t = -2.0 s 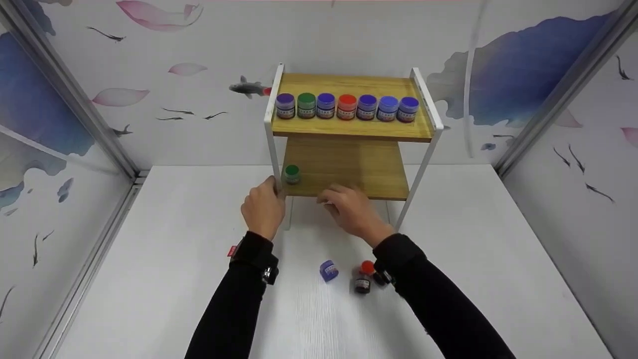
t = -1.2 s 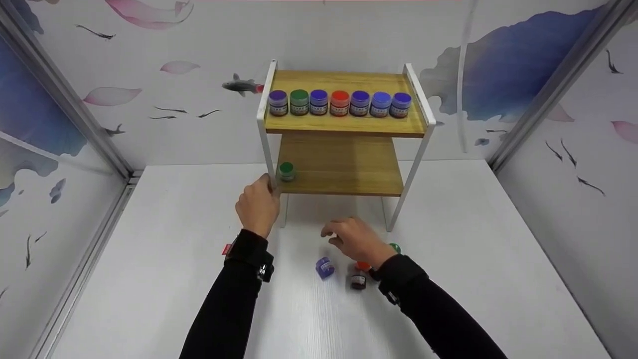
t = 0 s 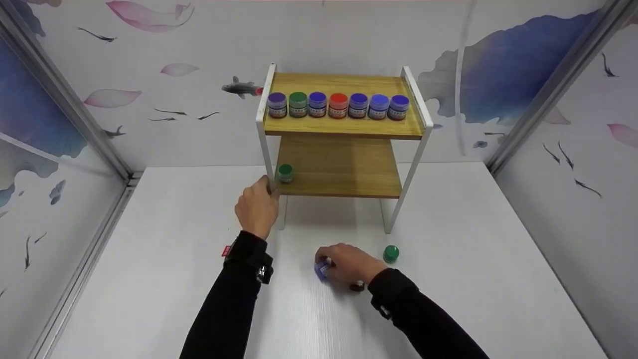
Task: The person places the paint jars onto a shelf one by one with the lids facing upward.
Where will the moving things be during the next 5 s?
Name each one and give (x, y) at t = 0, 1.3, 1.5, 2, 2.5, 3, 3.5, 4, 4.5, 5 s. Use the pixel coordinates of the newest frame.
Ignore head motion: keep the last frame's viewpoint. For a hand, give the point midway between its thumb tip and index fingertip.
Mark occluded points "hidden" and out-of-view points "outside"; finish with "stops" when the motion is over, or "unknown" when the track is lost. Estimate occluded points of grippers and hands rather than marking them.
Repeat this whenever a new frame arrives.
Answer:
small blue-lidded paint jar: (322, 270) (324, 262) (324, 259) (323, 254) (320, 246) (320, 236) (320, 225) (318, 207) (315, 183) (308, 174)
right hand: (326, 268) (324, 264) (324, 260) (324, 254) (321, 247) (321, 236) (321, 225) (320, 207) (317, 184) (309, 174)

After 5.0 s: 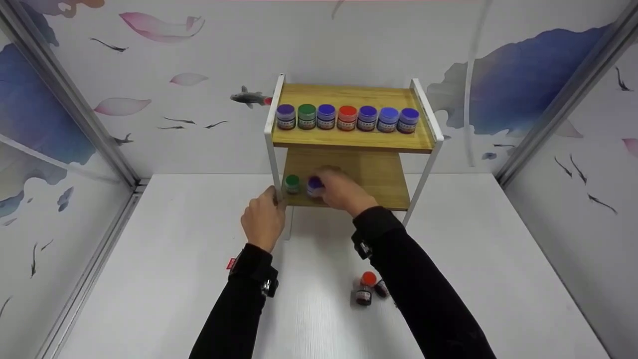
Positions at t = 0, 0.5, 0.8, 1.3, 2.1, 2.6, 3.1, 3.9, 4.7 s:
right hand: (316, 185) (312, 182) (310, 181) (311, 181) (323, 192) (328, 220) (341, 250) (362, 291) (365, 297)

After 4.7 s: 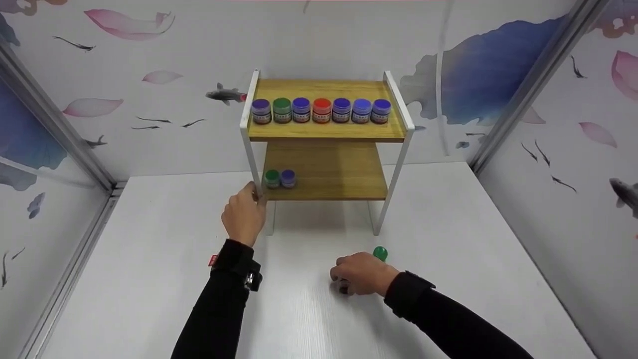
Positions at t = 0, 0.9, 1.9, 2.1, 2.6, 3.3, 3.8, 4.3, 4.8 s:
small black-lidded paint jar: (344, 286) (331, 284) (330, 278) (329, 274) (332, 261) (329, 240) (327, 217) (322, 197) (315, 183)
right hand: (349, 285) (339, 283) (335, 274) (333, 271) (341, 264) (333, 239) (329, 219) (324, 197) (319, 184)

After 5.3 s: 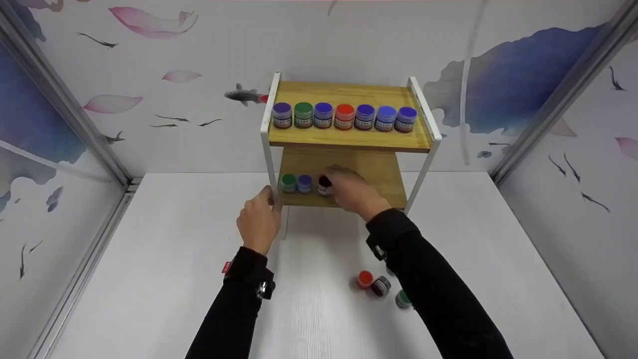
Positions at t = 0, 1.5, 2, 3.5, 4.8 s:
right hand: (328, 185) (335, 182) (354, 201) (368, 272) (367, 274)

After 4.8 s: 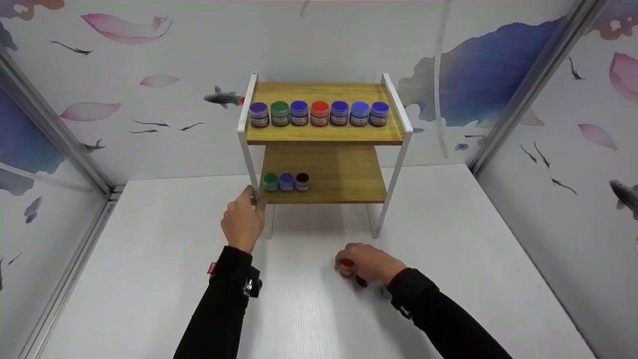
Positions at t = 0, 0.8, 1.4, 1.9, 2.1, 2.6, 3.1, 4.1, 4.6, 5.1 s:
small red-lidded paint jar: (347, 266) (346, 260) (346, 257) (344, 251) (342, 248) (341, 239) (339, 229) (330, 199) (324, 188) (319, 181)
right hand: (353, 268) (350, 263) (348, 258) (346, 252) (343, 249) (342, 239) (341, 230) (333, 201) (327, 189) (320, 181)

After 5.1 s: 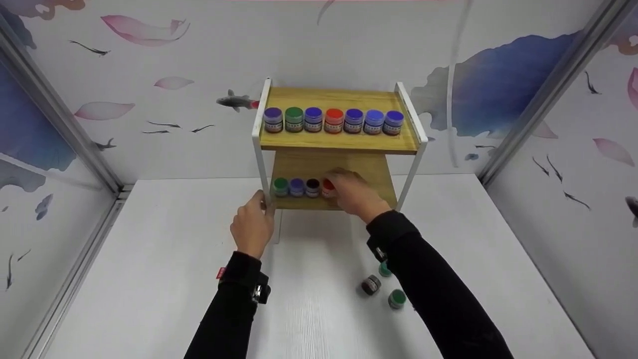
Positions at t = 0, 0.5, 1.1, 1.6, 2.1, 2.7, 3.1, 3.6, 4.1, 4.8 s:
right hand: (330, 188) (328, 186) (328, 187) (336, 203) (349, 234) (363, 259) (374, 274) (375, 284) (375, 286) (372, 282)

